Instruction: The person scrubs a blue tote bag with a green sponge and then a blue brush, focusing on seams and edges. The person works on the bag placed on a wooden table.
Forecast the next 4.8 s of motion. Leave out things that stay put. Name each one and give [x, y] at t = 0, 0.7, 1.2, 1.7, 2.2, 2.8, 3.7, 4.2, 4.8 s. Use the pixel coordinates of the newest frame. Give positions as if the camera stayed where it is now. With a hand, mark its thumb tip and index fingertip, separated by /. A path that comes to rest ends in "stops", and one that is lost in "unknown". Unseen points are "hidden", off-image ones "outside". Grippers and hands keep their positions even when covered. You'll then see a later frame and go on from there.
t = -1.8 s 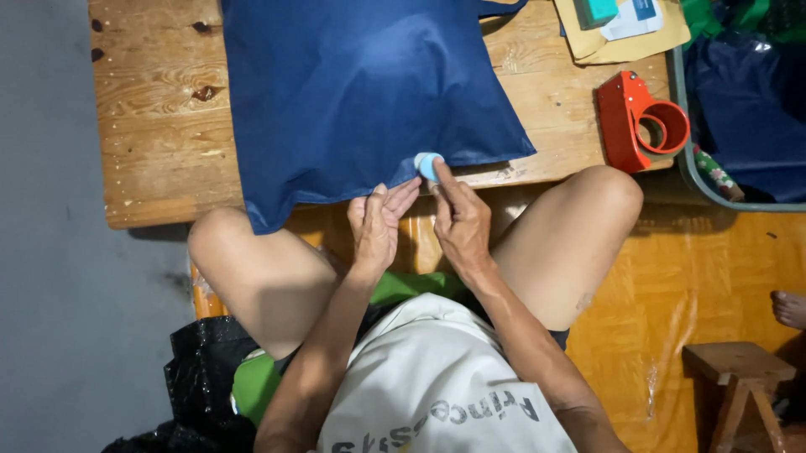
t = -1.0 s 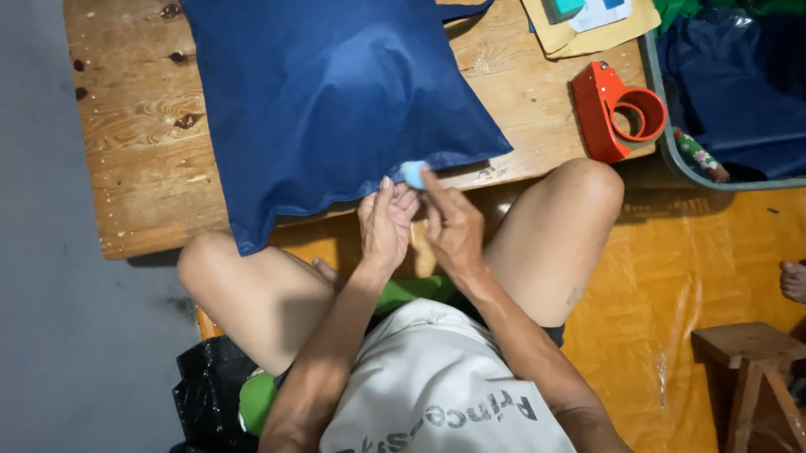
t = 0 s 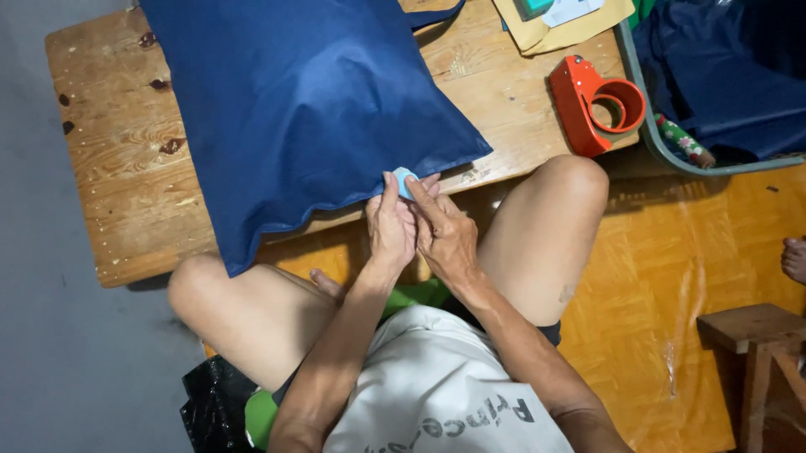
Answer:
navy blue tote bag: [309, 107] [301, 98] [302, 93] [299, 94] [293, 97] [287, 90] [233, 95] [230, 115] [234, 119]
light blue scrub brush: [407, 185] [434, 168] [444, 168] [460, 161] [448, 183] [465, 174] [328, 95] [324, 112] [312, 226]
left hand: [389, 169]/[419, 176] [383, 160]/[416, 159] [417, 150]/[430, 173] [420, 153]/[423, 157] [415, 163]/[412, 168] [404, 173]/[394, 183] [311, 236]/[300, 241] [290, 241]/[297, 249] [282, 231]/[294, 243]
right hand: [418, 207]/[406, 184] [444, 192]/[440, 164] [449, 187]/[445, 159] [467, 185]/[468, 159] [456, 203]/[451, 174] [470, 188]/[482, 164] [316, 123]/[324, 117] [311, 140]/[319, 139] [330, 238]/[316, 216]

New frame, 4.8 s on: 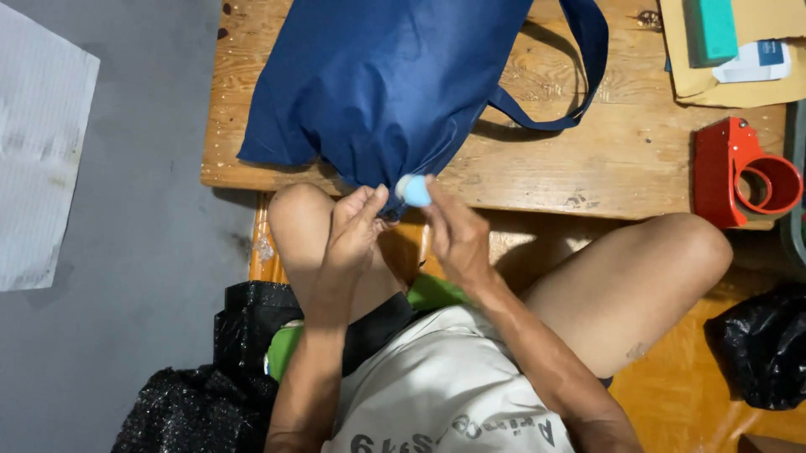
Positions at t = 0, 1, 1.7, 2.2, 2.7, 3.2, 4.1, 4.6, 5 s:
navy blue tote bag: [384, 69] [385, 67] [387, 53] [375, 40] [379, 42] [381, 45] [378, 51] stops
light blue scrub brush: [417, 193] [434, 178] [438, 112] [401, 92] [390, 145] [391, 161] [374, 185] [367, 218] [401, 171]
left hand: [383, 187]/[389, 202] [387, 197]/[388, 217] [382, 193]/[379, 192] [368, 145]/[368, 126] [376, 159]/[393, 126] [360, 176]/[379, 137] [349, 181]/[373, 139] [357, 179]/[373, 134] [358, 181]/[380, 138]
right hand: [428, 209]/[425, 184] [442, 192]/[438, 167] [445, 125]/[442, 99] [406, 102]/[398, 76] [400, 161]/[398, 133] [396, 175]/[390, 151] [383, 195]/[376, 173] [378, 231]/[372, 206] [409, 189]/[410, 166]

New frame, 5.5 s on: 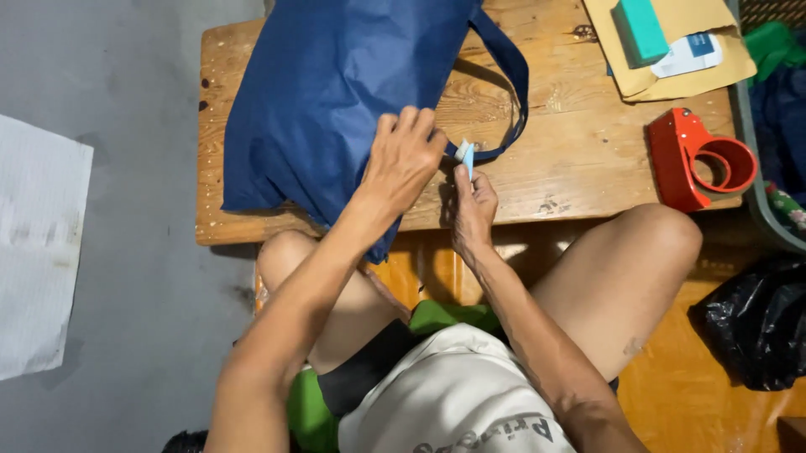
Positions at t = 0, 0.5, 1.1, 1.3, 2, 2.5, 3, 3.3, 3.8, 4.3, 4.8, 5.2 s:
navy blue tote bag: [340, 101] [350, 98] [349, 99] [349, 86] [328, 68] [336, 71] [347, 72] [349, 84] [350, 81] [346, 76] [337, 84] [334, 91]
light blue scrub brush: [467, 161] [457, 162] [468, 162] [444, 135] [356, 96] [405, 96] [397, 59] [439, 105] [394, 133] [422, 131] [419, 51] [390, 80]
left hand: [437, 144]/[435, 142] [413, 108]/[422, 99] [395, 91]/[405, 92] [339, 57]/[347, 65] [289, 62]/[308, 56] [326, 81]/[334, 61] [367, 25]/[369, 3] [373, 19]/[367, 21] outside/[342, 3] [342, 5]/outside [342, 12]/[348, 8] [344, 15]/[344, 14]
right hand: [461, 164]/[456, 176] [453, 175]/[452, 172] [463, 176]/[462, 169] [449, 155]/[460, 126] [369, 111]/[362, 81] [382, 121]/[399, 119] [386, 86]/[412, 99] [413, 115]/[421, 112] [385, 147]/[392, 152] [404, 142]/[424, 112] [428, 55]/[431, 41] [400, 88]/[400, 71]

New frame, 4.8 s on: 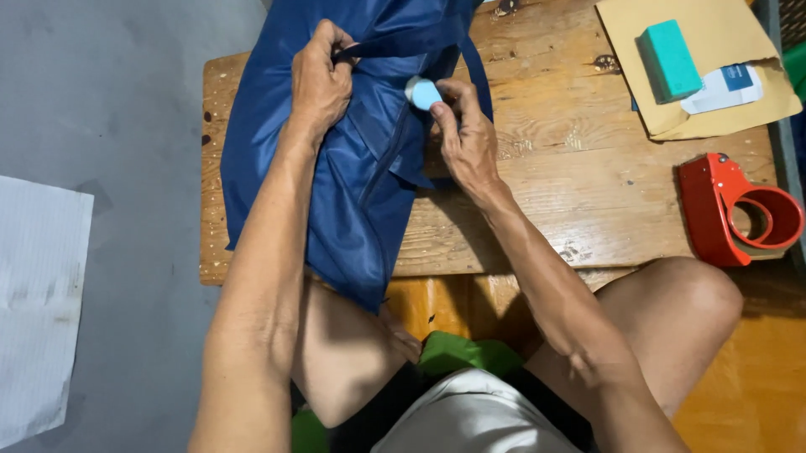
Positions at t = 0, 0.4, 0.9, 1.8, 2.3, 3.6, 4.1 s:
navy blue tote bag: [340, 128] [337, 132] [341, 119] [339, 122] [336, 124] [360, 157] [389, 161]
light blue scrub brush: [427, 97] [396, 129] [402, 100] [405, 113] [423, 97] [491, 125] [446, 80]
left hand: [344, 54]/[350, 51] [346, 55]/[346, 54] [354, 57]/[353, 60] [356, 56]/[357, 58] [361, 48]/[358, 57] [336, 146]/[338, 147] [417, 139]/[370, 39]
right hand: [436, 103]/[440, 86] [407, 137]/[407, 118] [409, 105]/[412, 87] [411, 117]/[406, 109] [436, 100]/[431, 95] [497, 140]/[501, 110] [456, 83]/[448, 64]

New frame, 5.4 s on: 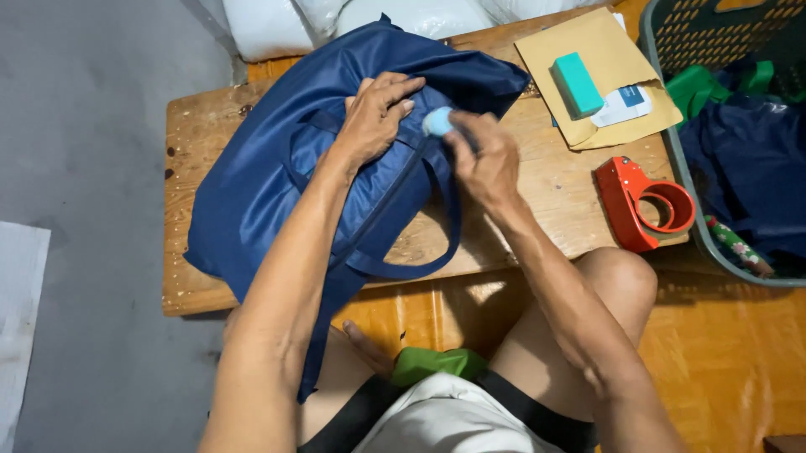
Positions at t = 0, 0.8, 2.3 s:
navy blue tote bag: [340, 170] [342, 168] [355, 157]
light blue scrub brush: [441, 123] [436, 140] [531, 55]
left hand: [408, 102]/[424, 81] [415, 102]/[435, 75] [504, 51]/[506, 53]
right hand: [451, 133]/[451, 115] [445, 152]/[443, 133] [533, 61]/[542, 43]

